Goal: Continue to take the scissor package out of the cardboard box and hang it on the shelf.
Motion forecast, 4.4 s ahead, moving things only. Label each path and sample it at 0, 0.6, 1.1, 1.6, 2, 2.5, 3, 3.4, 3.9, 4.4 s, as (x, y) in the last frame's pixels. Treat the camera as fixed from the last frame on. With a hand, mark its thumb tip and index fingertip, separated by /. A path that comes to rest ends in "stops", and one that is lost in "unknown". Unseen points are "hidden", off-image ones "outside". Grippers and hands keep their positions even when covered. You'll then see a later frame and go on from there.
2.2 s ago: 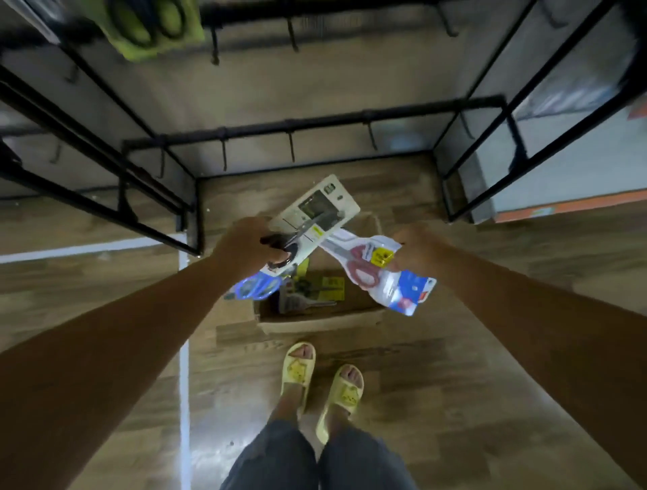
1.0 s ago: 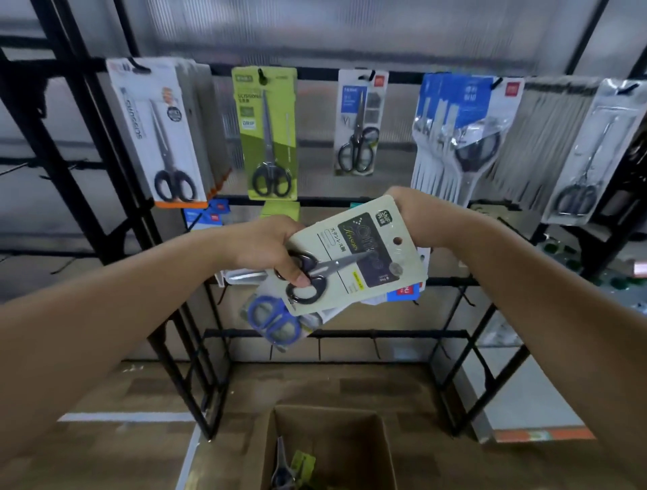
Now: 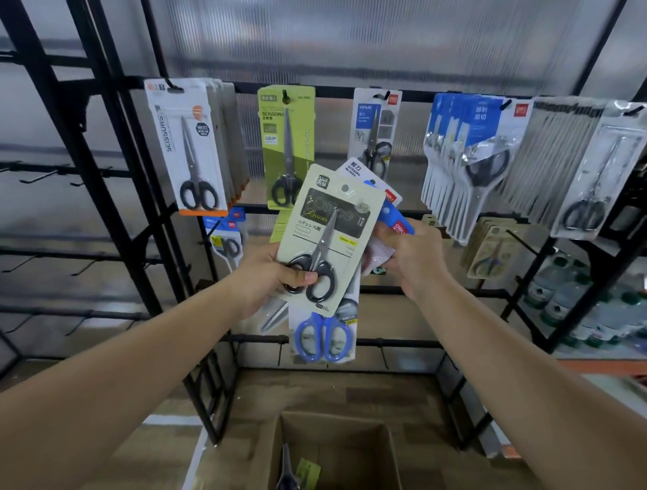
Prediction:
cream card package of black scissors: (329, 237) (166, 281) (125, 259) (146, 257) (149, 269) (152, 278) (130, 269) (132, 242) stops
blue-handled scissors package: (326, 311) (193, 342) (145, 308) (155, 303) (159, 316) (145, 329) (132, 321) (149, 300) (144, 301) (144, 305)
pink-handled scissors package: (384, 237) (297, 278) (178, 268) (188, 252) (173, 222) stops
blue and white pouch of black scissors: (370, 187) (139, 359) (97, 321) (160, 217) (183, 237) (186, 250) (189, 275) (195, 250) (178, 252) (185, 268)
left hand: (312, 281)/(318, 261) (173, 314)/(166, 302) (130, 293)/(129, 279) (145, 288)/(144, 272) (142, 299)/(150, 286) (133, 309)/(144, 295) (119, 300)/(130, 285) (137, 282)/(144, 264) (129, 265)/(149, 253) (134, 268)/(146, 255)
right hand: (373, 228)/(373, 232) (314, 259)/(315, 253) (209, 242)/(208, 252) (218, 226)/(212, 241) (196, 250)/(186, 254) (194, 241)/(191, 243) (204, 247)/(203, 248) (190, 232)/(187, 235) (168, 244)/(152, 243) (172, 254)/(167, 247)

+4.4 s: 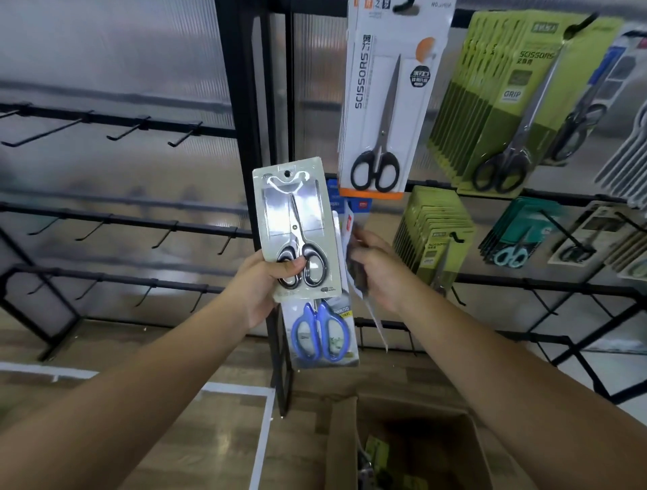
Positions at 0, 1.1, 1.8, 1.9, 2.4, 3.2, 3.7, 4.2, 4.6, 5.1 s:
cream card package of black scissors: (296, 227) (276, 236) (278, 233) (275, 234) (286, 235) (485, 137) (608, 52) (596, 51) (585, 74) (572, 175)
blue-handled scissors package: (319, 315) (286, 309) (299, 305) (306, 300) (345, 283) (559, 187) outside (630, 117) (601, 111) (598, 99)
blue and white pouch of black scissors: (356, 268) (356, 289) (345, 232) stops
left hand: (307, 269)/(308, 248) (285, 268)/(277, 251) (288, 267)/(286, 252) (288, 266)/(285, 252) (301, 268)/(304, 253) (511, 191)/(524, 167) outside/(629, 85) (644, 96)/(635, 79) (633, 115)/(621, 93) (610, 215)/(603, 192)
right hand: (339, 248)/(330, 238) (367, 248)/(372, 227) (356, 231)/(364, 210) (348, 237)/(355, 227) (362, 284)/(369, 232) (607, 189)/outside outside outside outside (614, 209)/outside

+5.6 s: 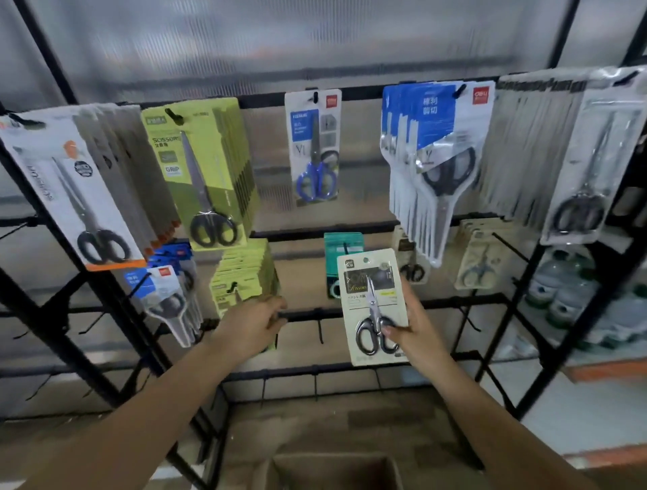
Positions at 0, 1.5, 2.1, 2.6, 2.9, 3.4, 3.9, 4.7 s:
cream card package of black scissors: (373, 306) (435, 291) (420, 277) (412, 261) stops
left hand: (287, 311)/(286, 301) (378, 287)/(378, 279) (384, 288)/(384, 281) (353, 342)/(355, 336) (284, 438)/(288, 434) outside outside outside
right hand: (381, 331)/(383, 279) (460, 301)/(463, 269) (444, 276)/(450, 240) (413, 314)/(413, 303) (389, 397)/(390, 397) outside outside outside

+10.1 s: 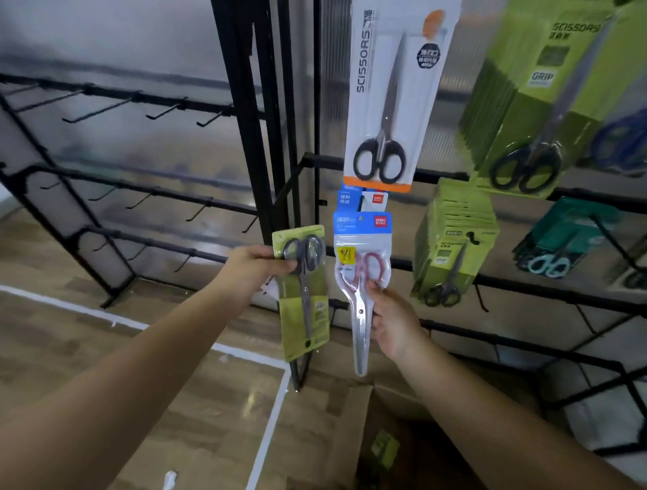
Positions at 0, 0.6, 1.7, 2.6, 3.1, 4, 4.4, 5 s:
pink-handled scissors package: (362, 275) (353, 274) (359, 215) stops
blue and white pouch of black scissors: (271, 288) (263, 282) (313, 240) (343, 291) (353, 271) (355, 278) (350, 269) (354, 258)
green card package of black scissors: (302, 292) (286, 293) (310, 285) (429, 268) (457, 293) (450, 287) (459, 267) (459, 267)
left hand: (295, 267)/(295, 260) (281, 269)/(287, 261) (292, 258)/(299, 252) (341, 272)/(349, 263) (354, 261)/(366, 247) (353, 258)/(370, 243) (351, 258)/(362, 243) (316, 247)/(329, 232)
right hand: (363, 281)/(353, 286) (353, 279)/(343, 286) (326, 284)/(325, 262) (486, 245)/(490, 229) (481, 239)/(481, 223) (481, 246)/(480, 228) (349, 302)/(349, 263) (361, 212)/(358, 238)

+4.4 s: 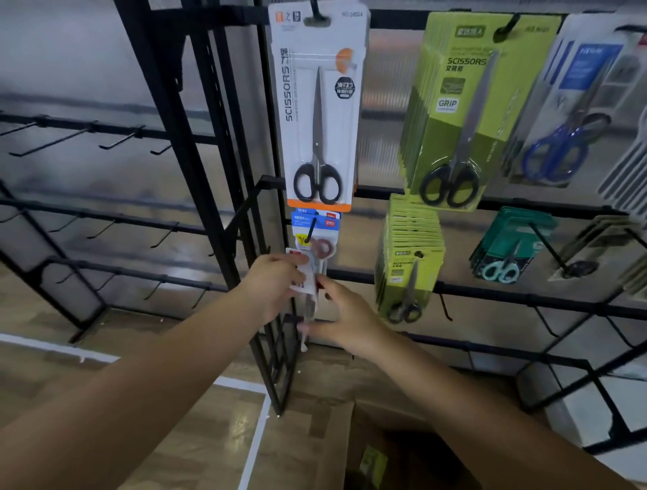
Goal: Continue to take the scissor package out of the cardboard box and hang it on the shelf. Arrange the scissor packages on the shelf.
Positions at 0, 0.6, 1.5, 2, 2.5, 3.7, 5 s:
blue and white pouch of black scissors: (305, 288) (305, 275) (303, 275) (298, 280) (300, 268) (342, 263) (342, 263)
left hand: (299, 278)/(310, 263) (266, 269)/(281, 254) (266, 253)/(284, 238) (260, 264)/(282, 255) (252, 266)/(268, 262) (380, 419)/(381, 409) (379, 473)/(379, 466)
right hand: (298, 323)/(299, 283) (311, 232)/(310, 258) (319, 240)/(324, 269) (322, 245)/(318, 277) (323, 228)/(320, 257) (494, 431)/(487, 438) (430, 463)/(440, 480)

